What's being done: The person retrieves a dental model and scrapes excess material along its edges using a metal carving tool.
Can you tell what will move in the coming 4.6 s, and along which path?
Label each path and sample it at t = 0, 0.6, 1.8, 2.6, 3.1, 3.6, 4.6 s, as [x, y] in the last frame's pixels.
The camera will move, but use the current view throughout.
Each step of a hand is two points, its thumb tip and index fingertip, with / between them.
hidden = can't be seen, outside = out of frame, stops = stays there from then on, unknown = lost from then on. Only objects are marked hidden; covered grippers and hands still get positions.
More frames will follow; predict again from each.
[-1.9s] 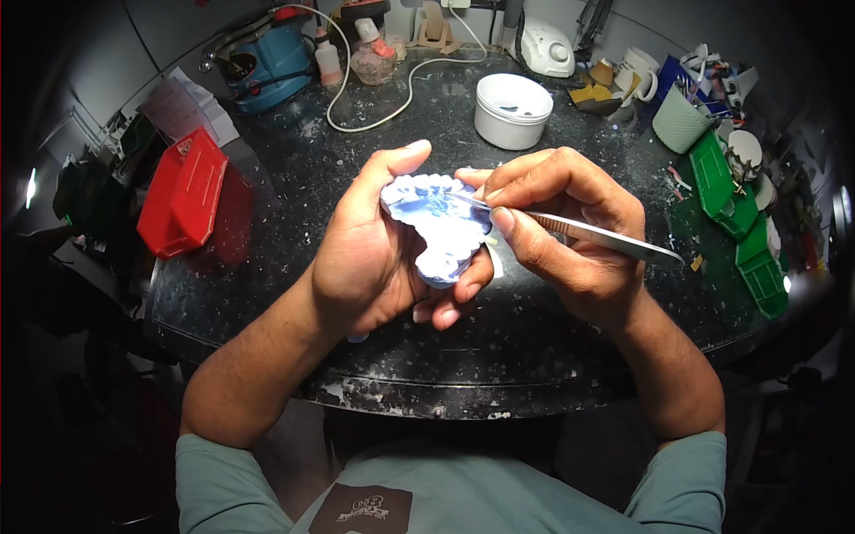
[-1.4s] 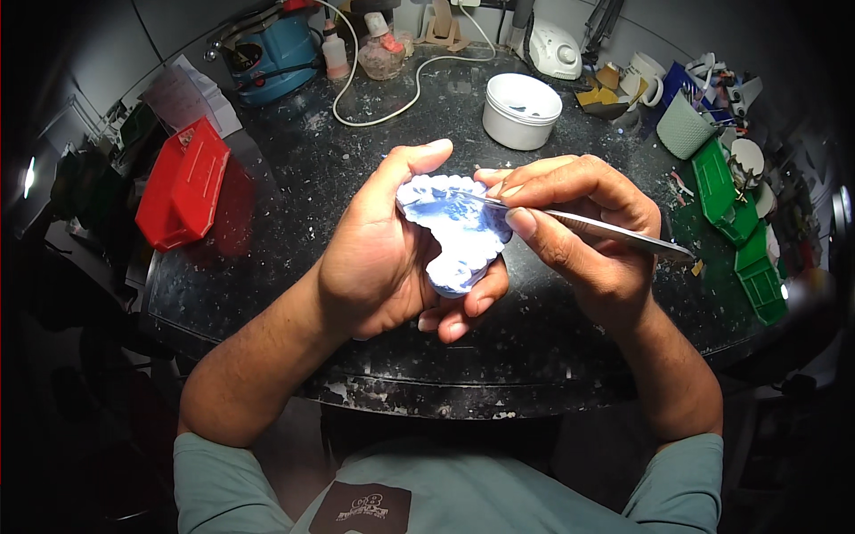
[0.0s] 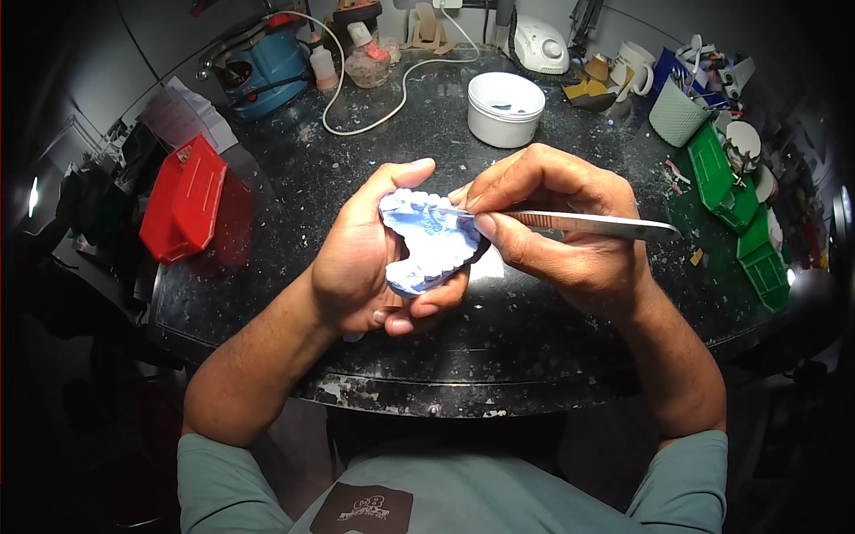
blue upper-jaw dental model: [433, 238] [452, 226] [440, 236] [456, 212] [431, 240] [427, 245] [420, 248]
metal carving scalpel: [554, 220] [552, 230] [539, 238] [572, 240] [564, 206] [559, 212] [560, 220]
left hand: [415, 157]/[486, 223] [422, 164]/[498, 190] [416, 167]/[487, 203] [404, 160]/[495, 186] [403, 161]/[481, 207] [401, 153]/[467, 224] [397, 146]/[460, 226]
right hand: [484, 228]/[481, 206] [488, 227]/[484, 208] [481, 233]/[477, 214] [505, 207]/[509, 185] [506, 206]/[505, 187] [491, 225]/[487, 201] [490, 226]/[483, 212]

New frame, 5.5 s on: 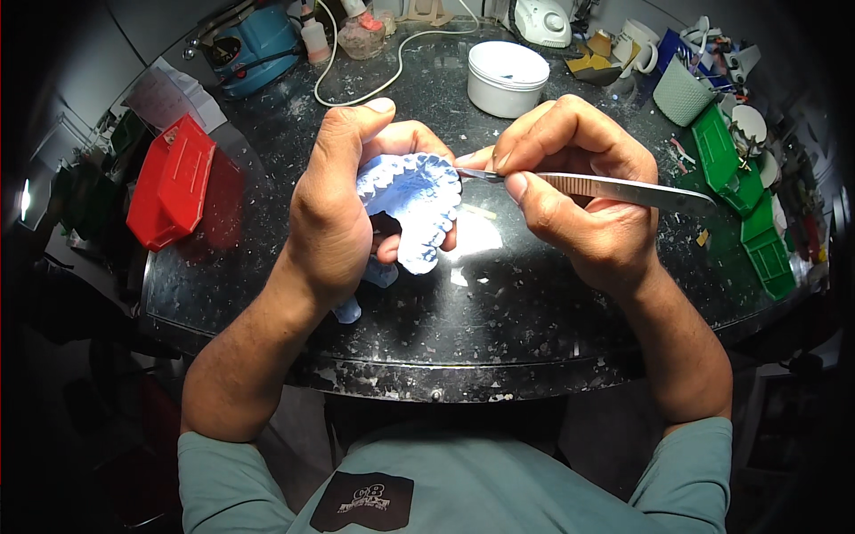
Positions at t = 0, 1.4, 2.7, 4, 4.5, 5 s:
blue upper-jaw dental model: [414, 203] [411, 208] [406, 205] [429, 161] [423, 166] [410, 167]
metal carving scalpel: [585, 186] [577, 191] [574, 191] [588, 171] [578, 170] [586, 168]
left hand: [370, 91]/[452, 174] [367, 91]/[444, 177] [351, 85]/[433, 166] [375, 106]/[446, 125] [382, 111]/[442, 128] [355, 111]/[436, 125]
right hand: [524, 181]/[515, 171] [498, 199]/[499, 180] [502, 200]/[499, 192] [510, 166]/[517, 144] [505, 172]/[508, 154] [520, 172]/[516, 156]

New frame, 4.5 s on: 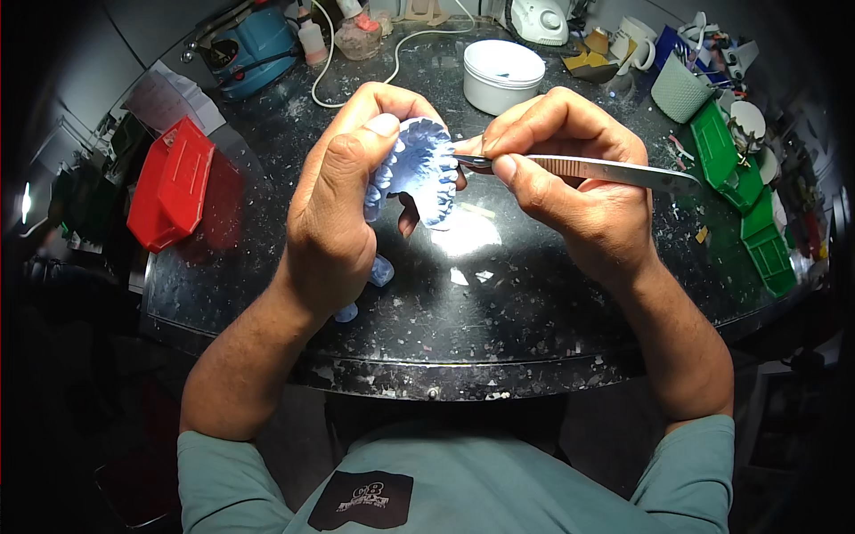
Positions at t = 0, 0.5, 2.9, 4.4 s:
left hand: [375, 112]/[436, 127] [348, 111]/[430, 124] [374, 133]/[416, 124] [359, 112]/[412, 110]
right hand: [499, 170]/[501, 152] [513, 170]/[509, 154] [484, 180]/[482, 169] [489, 176]/[488, 152]

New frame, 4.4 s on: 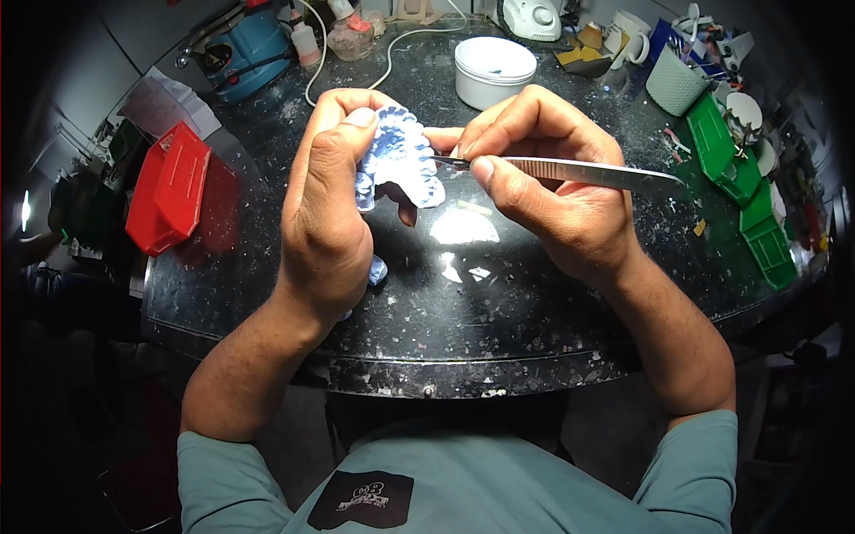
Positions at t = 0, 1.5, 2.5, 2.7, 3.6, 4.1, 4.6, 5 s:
blue upper-jaw dental model: [399, 156] [383, 152] [379, 135] [392, 147] [452, 154] [442, 141] [437, 132] [433, 132]
metal carving scalpel: [558, 170] [549, 173] [585, 151] [609, 137] [571, 184] [561, 209] [532, 238] [532, 240]
left hand: [344, 113]/[398, 109] [314, 103]/[387, 98] [308, 101]/[405, 90] [350, 98]/[409, 72] [429, 139]/[430, 93] [399, 138]/[413, 101] [395, 160]/[407, 97] [389, 160]/[396, 88]
right hand: [477, 173]/[476, 149] [488, 181]/[477, 168] [522, 146]/[507, 124] [553, 114]/[545, 94] [511, 155]/[507, 126] [500, 162]/[490, 148] [466, 183]/[467, 174] [459, 190]/[466, 181]

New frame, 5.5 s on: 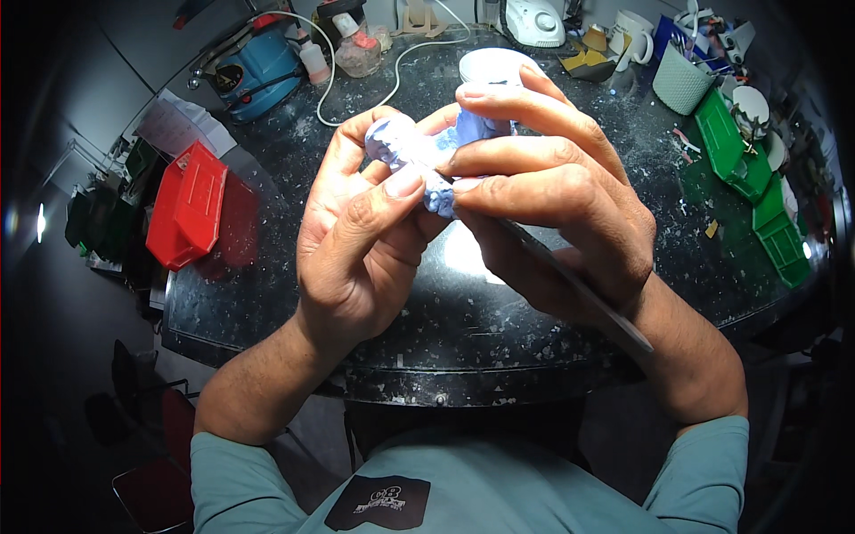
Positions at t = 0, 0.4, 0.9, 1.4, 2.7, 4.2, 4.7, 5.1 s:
metal carving scalpel: [540, 251] [541, 238] [537, 243] [537, 247] [544, 255] [562, 249] [556, 264] [551, 257]
left hand: [389, 175]/[392, 106] [398, 173]/[386, 94] [417, 176]/[409, 94] [418, 175]/[415, 96] [418, 180]/[413, 107] [373, 155]/[408, 106] [376, 161]/[396, 103] [376, 165]/[392, 104]
right hand: [467, 203]/[468, 198] [471, 200]/[479, 187] [473, 204]/[480, 198] [470, 202]/[472, 198] [471, 199]/[479, 205] [510, 189]/[500, 180] [499, 206]/[488, 205] [490, 204]/[485, 201]

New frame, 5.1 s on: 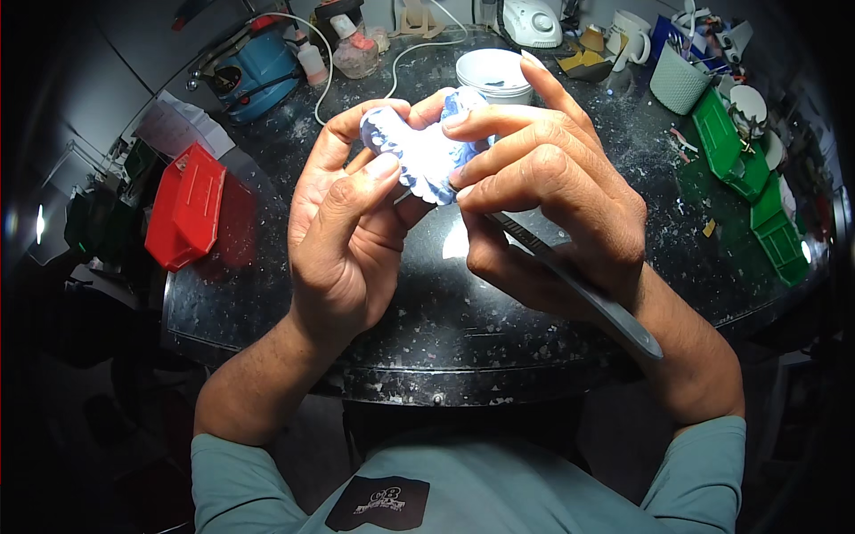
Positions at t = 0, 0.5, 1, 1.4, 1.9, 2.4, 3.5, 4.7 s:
blue upper-jaw dental model: [426, 148] [417, 138] [401, 128] stops
metal carving scalpel: [548, 256] [580, 227] [557, 251] [551, 247] [552, 244] [547, 238] [538, 250] [547, 248]
left hand: [374, 164]/[390, 104] [369, 157]/[376, 92] [359, 153]/[354, 85] [355, 153]/[354, 82] [353, 153]/[350, 80] [353, 151]/[345, 82] stops
right hand: [487, 203]/[482, 201] [530, 176]/[516, 167] [510, 194]/[493, 197] [504, 192]/[486, 193] [499, 186]/[488, 190] [496, 186]/[480, 190] [491, 199]/[470, 198] [489, 190]/[468, 193]

